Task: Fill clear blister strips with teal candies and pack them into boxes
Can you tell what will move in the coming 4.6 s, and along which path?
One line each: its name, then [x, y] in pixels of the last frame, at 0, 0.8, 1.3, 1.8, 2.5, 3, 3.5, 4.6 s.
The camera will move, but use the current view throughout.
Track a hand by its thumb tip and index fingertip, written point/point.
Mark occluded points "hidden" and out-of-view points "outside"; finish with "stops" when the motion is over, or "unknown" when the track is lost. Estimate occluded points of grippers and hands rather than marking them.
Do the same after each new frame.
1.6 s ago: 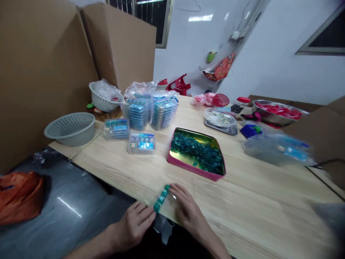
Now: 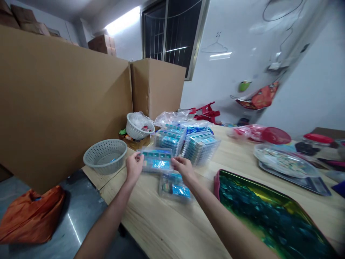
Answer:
left hand: [142, 155]/[141, 154] [209, 226]/[200, 201] outside outside outside [234, 258]/outside outside outside
right hand: [171, 159]/[171, 160] outside/[240, 251] [280, 249]/[275, 245] outside outside [255, 216]/[247, 212] outside [270, 228]/[267, 223]

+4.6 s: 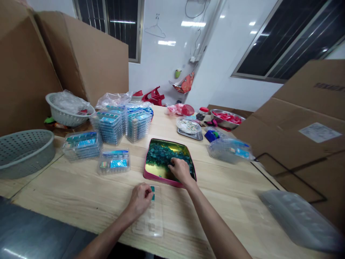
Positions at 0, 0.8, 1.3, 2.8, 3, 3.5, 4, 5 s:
teal candy: hidden [155, 198] [153, 204] stops
teal candy: hidden hidden hidden [153, 207] [150, 215] stops
teal candy: hidden hidden hidden hidden hidden hidden [167, 174] [151, 228]
left hand: [150, 192]/[153, 196] [155, 197]/[155, 197] [149, 203]/[152, 206] [144, 204]/[149, 203] [146, 204]/[150, 204] [147, 213]/[152, 208] [150, 202]/[152, 198] [151, 232]/[155, 223]
right hand: [171, 165]/[171, 164] [157, 200]/[157, 196] [159, 199]/[155, 201] [158, 209]/[154, 208] [157, 216]/[152, 218] [176, 170]/[172, 169] [169, 175]/[169, 176] [159, 213]/[152, 206]

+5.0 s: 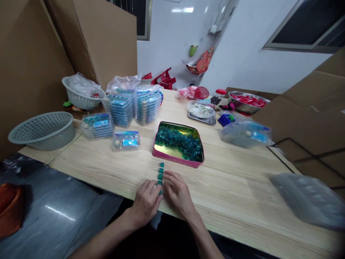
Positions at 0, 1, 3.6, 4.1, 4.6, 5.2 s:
clear blister tray: [157, 183] [124, 138] hidden [98, 116] stops
clear blister tray: hidden hidden hidden [187, 183] [160, 182] [158, 178]
left hand: [160, 195]/[163, 189] [112, 138]/[112, 134] [168, 186]/[171, 169] [201, 219]/[200, 197] [171, 210]/[170, 186] [172, 205]/[168, 183]
right hand: [167, 182]/[161, 177] [137, 134]/[139, 132] [218, 201]/[218, 194] unknown

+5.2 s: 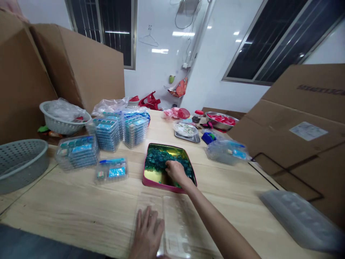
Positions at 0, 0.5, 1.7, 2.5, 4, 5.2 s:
teal candy: hidden [167, 181] [154, 211] [156, 215] [150, 198] [150, 198]
left hand: [169, 256]/[162, 221] [155, 204]/[155, 204] [154, 214]/[151, 212] [154, 215]/[152, 211] [152, 194]/[152, 194] [159, 205]/[157, 204]
right hand: [169, 169]/[166, 167] [171, 174]/[167, 175] [156, 216]/[158, 211] [158, 216]/[161, 213] [165, 173]/[161, 173] [161, 211]/[161, 206]

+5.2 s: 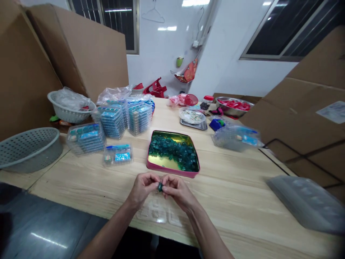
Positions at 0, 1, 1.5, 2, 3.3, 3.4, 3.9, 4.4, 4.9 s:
teal candy: [160, 187] [156, 186] [152, 186] stops
teal candy: hidden hidden hidden [158, 183] [151, 193] stops
teal candy: hidden hidden hidden hidden hidden hidden [163, 161] [158, 192] [156, 196]
left hand: [161, 184]/[159, 183] [151, 186]/[156, 186] [148, 184]/[153, 185] [158, 181]/[159, 180] [146, 190]/[152, 192] [149, 191]/[153, 192] [154, 184]/[155, 185] [158, 196]/[155, 189] [154, 197]/[151, 195]
right hand: [162, 188]/[163, 185] [163, 181]/[158, 183] [176, 158]/[168, 156] [160, 181]/[154, 179] [165, 168]/[161, 169] [169, 158]/[165, 157] [166, 163]/[164, 164] [159, 194]/[162, 200] [158, 199]/[160, 205]

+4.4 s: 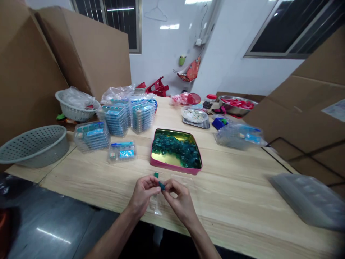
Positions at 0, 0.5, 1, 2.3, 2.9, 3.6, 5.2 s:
teal candy: [162, 186] [160, 190] [157, 197] [154, 196] stops
teal candy: hidden hidden hidden hidden [161, 161] [158, 184] [152, 204]
left hand: [162, 190]/[159, 184] [158, 191]/[156, 189] [156, 195]/[154, 193] [148, 191]/[153, 194] [154, 177]/[155, 180] [158, 188]/[156, 183] [146, 203]/[152, 204]
right hand: [163, 188]/[166, 194] [163, 192]/[164, 198] [156, 201]/[159, 195] [165, 169]/[162, 173] [161, 162]/[162, 162] [160, 187]/[163, 190] [157, 205]/[155, 206]

